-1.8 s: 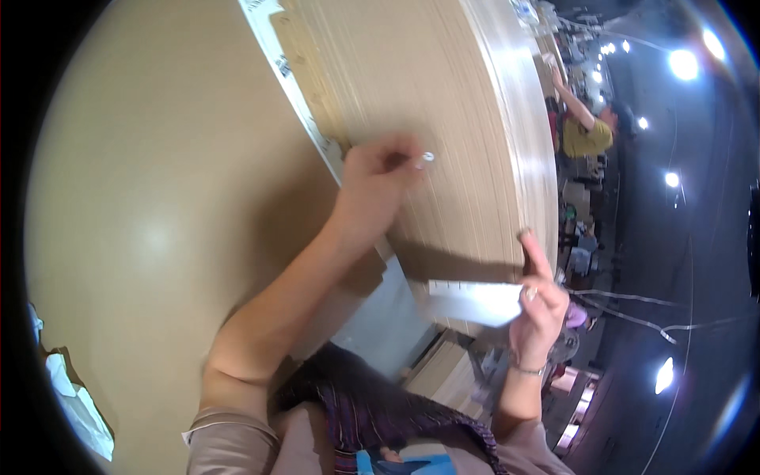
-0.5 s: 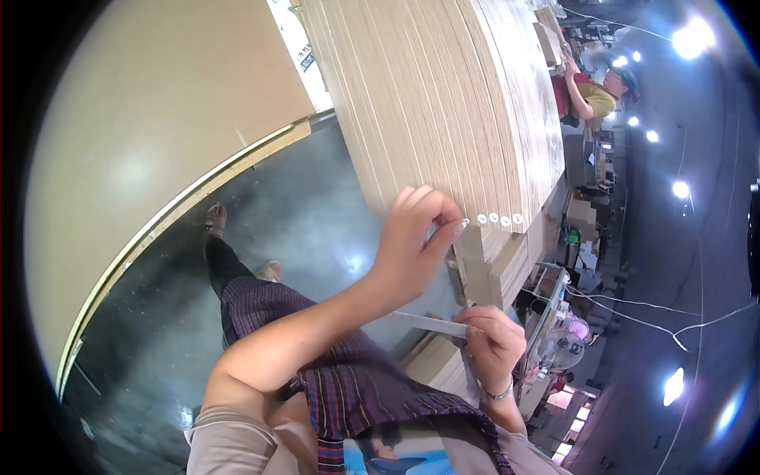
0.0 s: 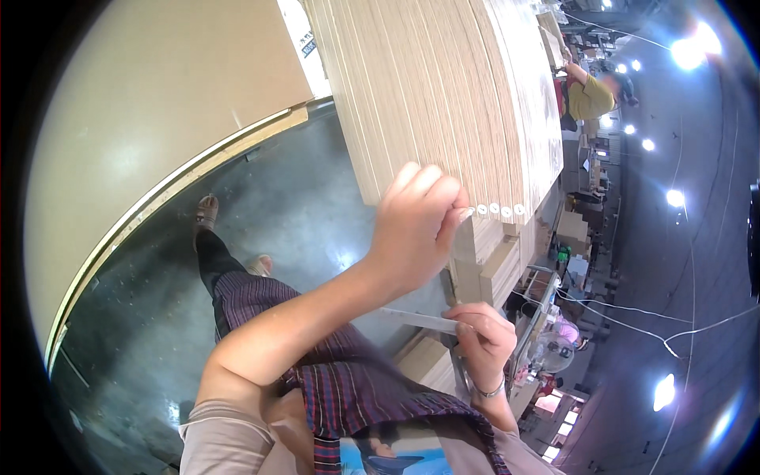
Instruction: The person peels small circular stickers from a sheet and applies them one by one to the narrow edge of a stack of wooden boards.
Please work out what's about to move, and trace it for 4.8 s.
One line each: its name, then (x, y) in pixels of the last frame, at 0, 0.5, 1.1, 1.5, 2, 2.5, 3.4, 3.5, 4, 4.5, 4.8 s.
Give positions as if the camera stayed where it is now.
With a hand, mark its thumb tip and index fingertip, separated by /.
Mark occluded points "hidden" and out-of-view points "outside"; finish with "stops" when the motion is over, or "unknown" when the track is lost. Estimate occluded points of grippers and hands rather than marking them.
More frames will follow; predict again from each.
white sticker sheet: (423, 321) (416, 321) hidden hidden hidden hidden (415, 266) (404, 272) (390, 266) (396, 278) (396, 284)
left hand: (459, 209)/(454, 208) (457, 207)/(456, 206) (451, 210)/(441, 185) (457, 210)/(442, 184) (451, 213)/(437, 186) (450, 208)/(437, 183) (410, 272)/(404, 252) (396, 269)/(396, 250) (380, 269)/(383, 244) (382, 262)/(390, 254) (386, 262)/(394, 253)
right hand: (461, 324)/(456, 321) (455, 322)/(452, 320) (513, 215)/(512, 191) (525, 190)/(521, 173) (524, 189)/(522, 174) (525, 181)/(519, 169) (449, 257)/(439, 251) (433, 263)/(424, 255) (413, 269)/(408, 265) (405, 264)/(401, 259) (408, 265)/(403, 260)

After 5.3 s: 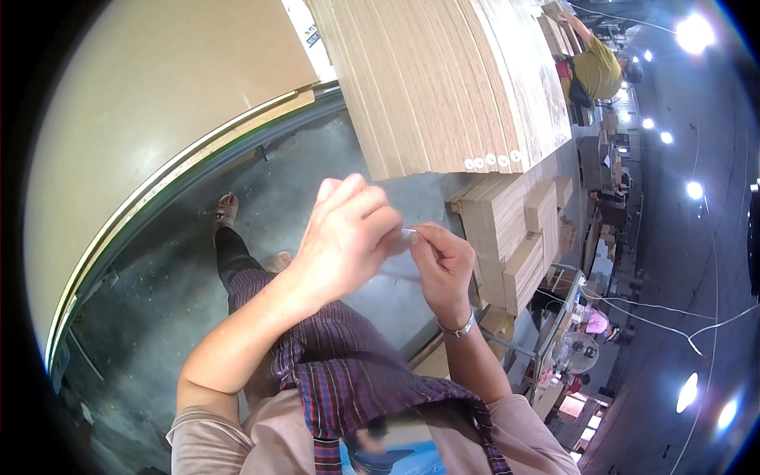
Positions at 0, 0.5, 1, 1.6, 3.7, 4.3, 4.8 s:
white sticker sheet: (399, 259) (397, 265) (390, 270) (388, 276) (402, 230) (403, 233) (405, 237)
left hand: (386, 238)/(391, 231) (383, 237)/(389, 231) (385, 236)/(389, 227) (393, 235)/(390, 229) (365, 225)/(368, 213) (365, 225)/(364, 218) (374, 219)/(374, 212)
right hand: (413, 236)/(406, 233) (413, 230)/(405, 236) (405, 248)/(396, 234) (410, 242)/(402, 233) (416, 236)/(419, 228) (412, 238)/(415, 227) (421, 227)/(424, 221)

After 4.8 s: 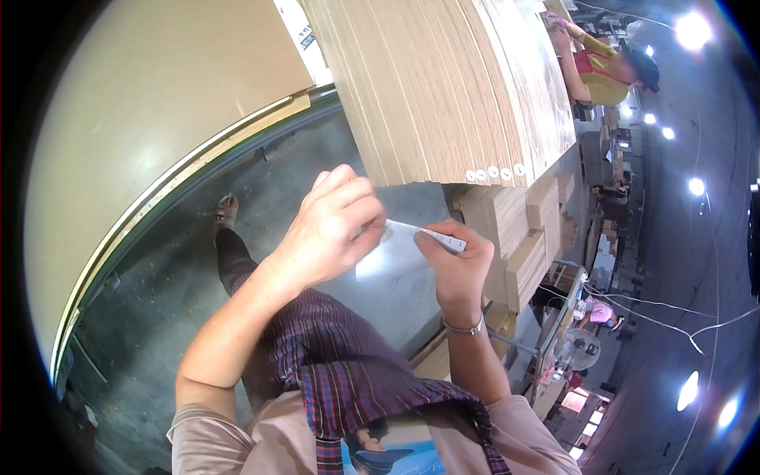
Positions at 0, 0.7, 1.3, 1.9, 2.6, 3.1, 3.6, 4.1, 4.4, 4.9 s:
white sticker sheet: (404, 247) (430, 252) (434, 254) (439, 256) (426, 251) (427, 244) (426, 242) (442, 240) stops
small round white sticker: hidden hidden hidden hidden hidden hidden hidden (430, 205) (450, 175) (450, 172)
left hand: (372, 230)/(371, 223) (442, 193)/(442, 188) (457, 194)/(452, 192) (458, 188)/(454, 188) (450, 174)/(433, 173) (400, 223)/(403, 215) (403, 225)/(403, 217) (422, 208)/(421, 205) (446, 182)/(443, 180) (448, 175)/(437, 174)
right hand: (420, 236)/(422, 230) (454, 238)/(456, 236) (452, 239)/(455, 238) (450, 241)/(453, 239) (451, 238)/(454, 237) (455, 239)/(459, 235) (452, 243)/(455, 236) (469, 231)/(472, 227) stops

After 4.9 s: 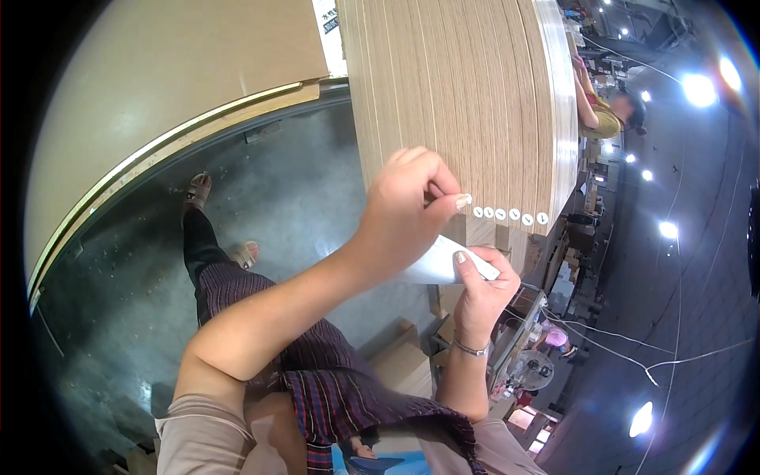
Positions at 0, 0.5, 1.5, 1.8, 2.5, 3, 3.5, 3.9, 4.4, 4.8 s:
white sticker sheet: (437, 262) (430, 257) (429, 263) (435, 264) (438, 273) (381, 302) (398, 309) (394, 307) (390, 320) (391, 316)
left hand: (458, 199)/(448, 196) (401, 227)/(409, 220) (395, 243)/(399, 237) (402, 238)/(408, 231) (397, 261)/(403, 253) (383, 258)/(401, 244) (401, 265)/(417, 256) (393, 271)/(403, 261) (377, 272)/(391, 265) (384, 268)/(396, 259)
right hand: (459, 256)/(465, 251) (459, 258)/(465, 253) (457, 253)/(463, 247) (464, 259)/(472, 254) (452, 288)/(474, 262) (417, 275)/(423, 266) (426, 276)/(432, 272) (416, 279)/(423, 278) (407, 274)/(410, 269) (413, 263)/(410, 255)

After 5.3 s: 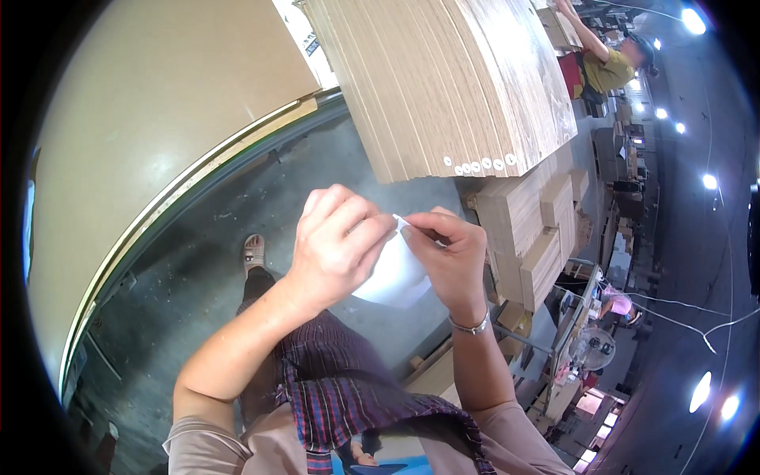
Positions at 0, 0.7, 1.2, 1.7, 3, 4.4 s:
white sticker sheet: (394, 271) (397, 259) (399, 263) (400, 271) (434, 267) (395, 229)
small round white sticker: hidden hidden hidden (407, 232) (440, 162) (439, 163)
left hand: (380, 232)/(387, 222) (389, 230)/(389, 222) (390, 240)/(396, 227) (391, 236)/(396, 230) (431, 176)/(435, 167) (368, 237)/(366, 228)
right hand: (409, 232)/(405, 220) (408, 236)/(406, 222) (412, 240)/(410, 230) (417, 241)/(414, 231) (451, 239)/(452, 234) (436, 234)/(447, 197)

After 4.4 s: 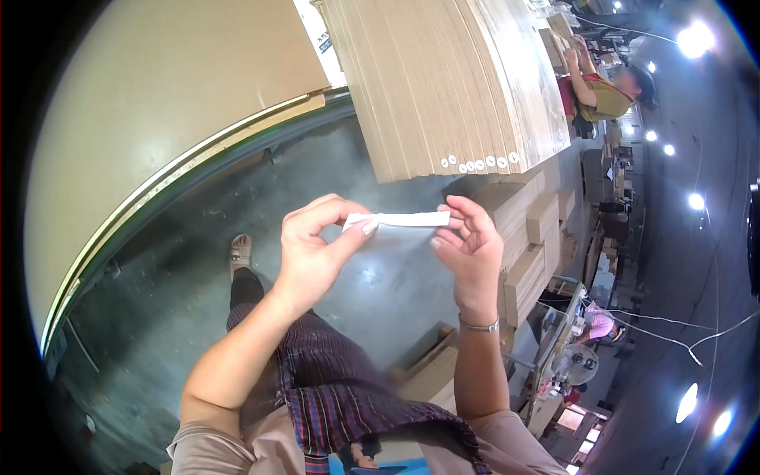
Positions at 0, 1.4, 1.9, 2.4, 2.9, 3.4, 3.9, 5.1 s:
white sticker sheet: (397, 226) (408, 240) (412, 234) (416, 230) (418, 231) (420, 235) (422, 232) (418, 228)
left hand: (371, 231)/(369, 222) (392, 245)/(401, 234) (397, 244)/(407, 226) (401, 246)/(410, 230) (402, 241)/(409, 227) stops
right hand: (435, 234)/(448, 199) (413, 246)/(416, 237) (420, 244)/(421, 235) (422, 246)/(418, 237) (422, 241)/(418, 233) (423, 241)/(422, 234) (425, 238)/(422, 232) (422, 236)/(420, 227)

